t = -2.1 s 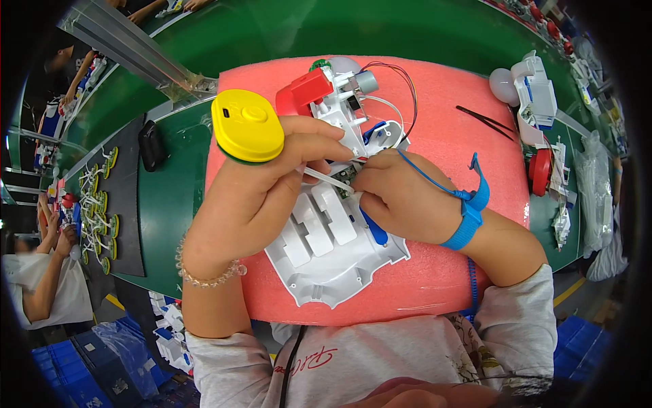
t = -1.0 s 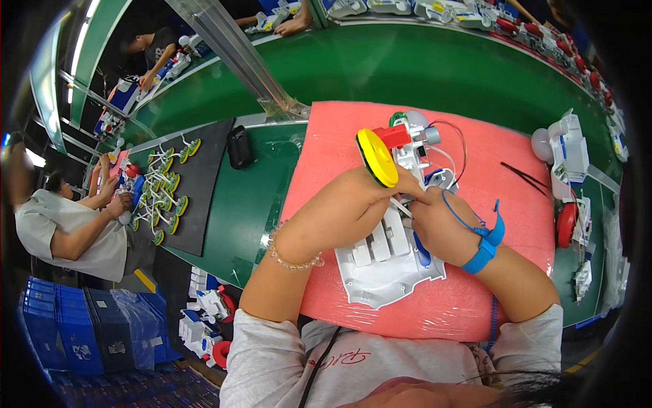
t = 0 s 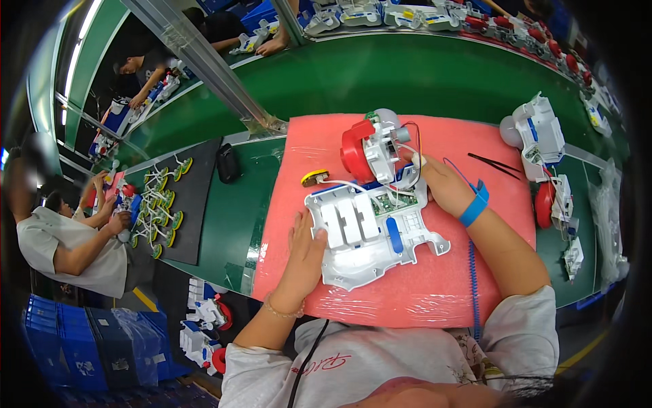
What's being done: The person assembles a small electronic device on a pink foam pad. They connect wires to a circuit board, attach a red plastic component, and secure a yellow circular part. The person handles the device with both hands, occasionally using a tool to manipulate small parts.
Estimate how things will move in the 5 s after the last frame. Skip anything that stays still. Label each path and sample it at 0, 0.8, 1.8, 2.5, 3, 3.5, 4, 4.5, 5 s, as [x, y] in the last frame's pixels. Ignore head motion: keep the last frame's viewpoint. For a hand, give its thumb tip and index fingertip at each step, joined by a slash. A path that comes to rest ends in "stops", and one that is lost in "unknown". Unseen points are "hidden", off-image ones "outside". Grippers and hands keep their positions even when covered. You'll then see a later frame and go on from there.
white and blue toy housing with wired parts: [369, 226] [366, 92] [362, 80] [333, 81] stops
white and blue toy housing with wired bulb: [539, 133] [539, 133] [539, 133] [541, 131] [579, 150] [581, 141] [476, 129] [348, 179] [344, 200]
red wheel on white motor gearbox: [551, 203] [551, 203] [551, 203] [552, 203] [552, 203] [556, 227] [483, 217] [455, 220] [425, 222]
black tweezers: [495, 164] [495, 164] [495, 164] [495, 164] [495, 164] [443, 174] [244, 169] [251, 175] [251, 175]
left hand: [324, 232]/[316, 208] [325, 87]/[327, 77] [352, 103]/[332, 89] [371, 149]/[366, 126] [414, 153]/[418, 129] [406, 169]/[415, 164] [226, 192]/[226, 186] [283, 162]/[289, 149] [318, 178]/[307, 152]
right hand: [417, 158]/[405, 158] [446, 114]/[436, 110] [438, 160]/[433, 146] [529, 172]/[531, 159] [585, 184]/[583, 171] [609, 216]/[608, 186] [518, 194]/[512, 167] [393, 250]/[386, 239] [466, 258]/[474, 175]

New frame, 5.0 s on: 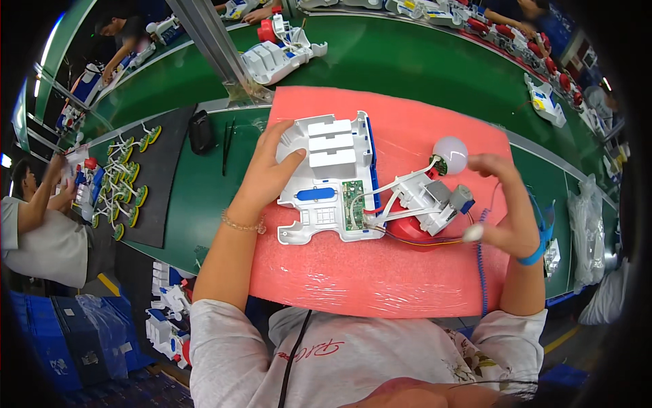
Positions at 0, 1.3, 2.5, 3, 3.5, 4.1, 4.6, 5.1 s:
white and blue toy housing with wired bulb: [329, 178] [350, 210] [368, 199] [368, 199] [351, 217] [318, 176] [381, 165] [390, 184]
red wheel on white motor gearbox: [423, 207] [393, 155] [386, 141] [388, 135] [351, 160] [259, 182] [308, 138] [321, 143]
left hand: [302, 153]/[291, 125] [332, 179]/[323, 127] [344, 132]/[346, 104] [391, 153]/[366, 93] [344, 187]/[332, 114] [258, 202]/[231, 149] [298, 158]/[287, 105] [294, 142]/[281, 110]
right hand: [462, 245]/[476, 166] [411, 190]/[393, 101] [412, 146]/[397, 110] [424, 169]/[401, 119] [403, 206]/[376, 189] [349, 166]/[333, 132] [428, 168]/[424, 146] [349, 171]/[349, 158]

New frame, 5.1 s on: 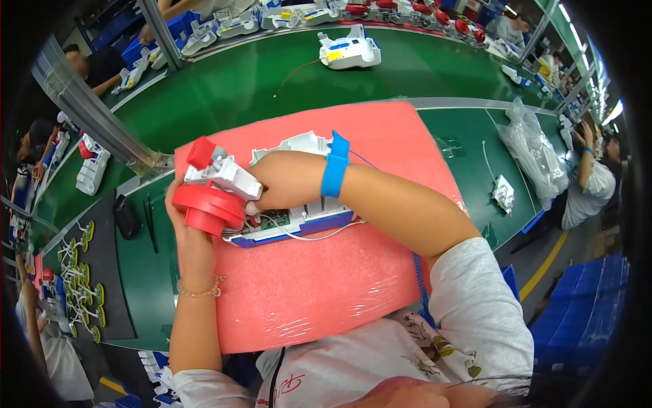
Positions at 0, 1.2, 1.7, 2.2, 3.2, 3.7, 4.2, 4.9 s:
white and blue toy housing with wired bulb: [295, 209] [288, 220] [281, 225] [270, 229] [241, 211] [240, 196] [236, 203] [237, 208]
red wheel on white motor gearbox: [214, 199] [212, 205] [211, 205] [208, 200] [213, 227] [224, 233] [218, 232] [217, 225]
left hand: [198, 203]/[180, 175] [196, 215]/[197, 193] [194, 217]/[191, 191] [194, 213]/[193, 192] [207, 246]/[190, 218] [216, 256]/[196, 225] [207, 254]/[192, 221] [210, 247]/[193, 216]
right hand: [258, 210]/[255, 196] [282, 209]/[275, 209] [275, 219]/[267, 218] [284, 209]/[274, 209] [278, 217]/[272, 213] [283, 225]/[278, 223] [281, 225]/[272, 219] [282, 228]/[282, 225]

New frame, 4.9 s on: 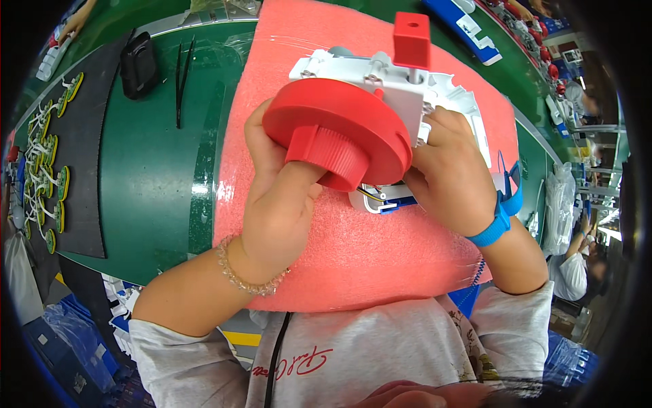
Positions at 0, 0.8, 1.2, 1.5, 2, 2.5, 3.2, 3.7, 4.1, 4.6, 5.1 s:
white and blue toy housing with wired bulb: [433, 128] [438, 161] [442, 174] [442, 179] [425, 174] [424, 163] [422, 189] [449, 209] [460, 195] [464, 207] [545, 244]
red wheel on white motor gearbox: [341, 124] [331, 124] [329, 120] [332, 118] [337, 119] [347, 124] [376, 118] [332, 123] [291, 138] stops
yellow oval part with white cable: [63, 184] [63, 184] [63, 184] [63, 184] [63, 184] [63, 184] [63, 184] [63, 184] [63, 184] [71, 173] [25, 208]
left hand: [315, 153]/[291, 91] [311, 150]/[299, 88] [306, 139]/[303, 81] [311, 145]/[302, 85] [313, 150]/[302, 86] [328, 148]/[305, 85] [351, 147]/[324, 79] [315, 154]/[285, 107] [198, 184]/[184, 143] [96, 153]/[95, 143] unknown
right hand: [405, 166]/[408, 163] [415, 148]/[416, 143] [425, 153]/[419, 149] [422, 158]/[419, 148] [409, 148]/[404, 132] [405, 154]/[410, 144] [398, 139]/[368, 87] [404, 154]/[392, 119] [402, 150]/[381, 123] [418, 145]/[402, 121] [509, 120]/[479, 82]

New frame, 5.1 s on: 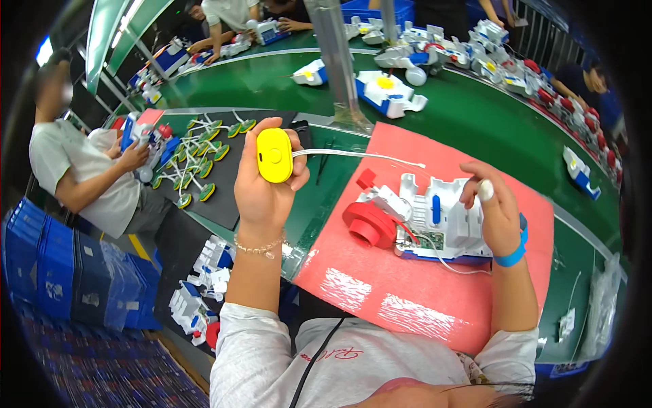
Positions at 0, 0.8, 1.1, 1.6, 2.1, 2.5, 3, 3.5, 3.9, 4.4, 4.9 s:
white and blue toy housing with wired bulb: [446, 219] [446, 219] [446, 219] [447, 217] [423, 238] [419, 242] [415, 239] stops
yellow oval part with white cable: [274, 155] [372, 265] [425, 274] [431, 169] [477, 175] [471, 172] [475, 173] [474, 173] [473, 174] [473, 174] [470, 180]
left hand: [243, 136]/[273, 119] [345, 313]/[389, 296] [415, 316]/[450, 303] [439, 151]/[453, 142] [493, 185]/[494, 175] [481, 185]/[475, 185] [484, 185]/[478, 185] [483, 185]/[479, 182] [482, 187]/[477, 183] [480, 187]/[477, 184] [478, 191]/[480, 183]
right hand: [475, 186]/[461, 169] [428, 292]/[425, 283] [416, 323]/[403, 320] [445, 240]/[442, 236] [452, 231]/[448, 229] [454, 231]/[449, 218] [451, 227]/[440, 212] [454, 232]/[442, 218] stops

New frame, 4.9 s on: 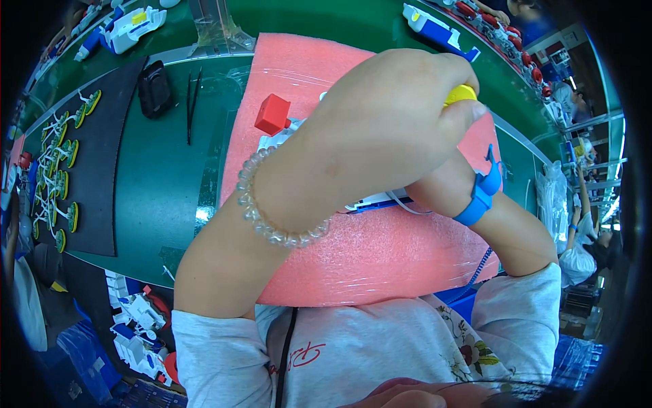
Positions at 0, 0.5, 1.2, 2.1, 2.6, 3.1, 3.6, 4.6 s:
white and blue toy housing with wired bulb: [377, 200] [394, 157] [383, 161] [460, 111] [481, 62] [448, 47] [433, 47] [414, 36]
red wheel on white motor gearbox: [273, 141] [273, 141] [273, 141] [394, 47] [461, 6] [434, 8] [422, 2] outside
yellow oval part with white cable: [461, 96] [380, 73] hidden hidden hidden hidden hidden hidden
left hand: [468, 112]/[460, 98] [419, 76]/[406, 63] [348, 121]/[356, 103] [221, 64]/[228, 46] [274, 79]/[278, 67] [271, 89]/[276, 74] [275, 93]/[276, 77] [289, 100]/[292, 84]
right hand: [402, 162]/[380, 147] [420, 142]/[409, 130] [424, 129]/[404, 119] [517, 117]/[498, 104] [513, 89]/[503, 84] [474, 64]/[467, 67] [463, 63]/[458, 75] [461, 57]/[473, 50]

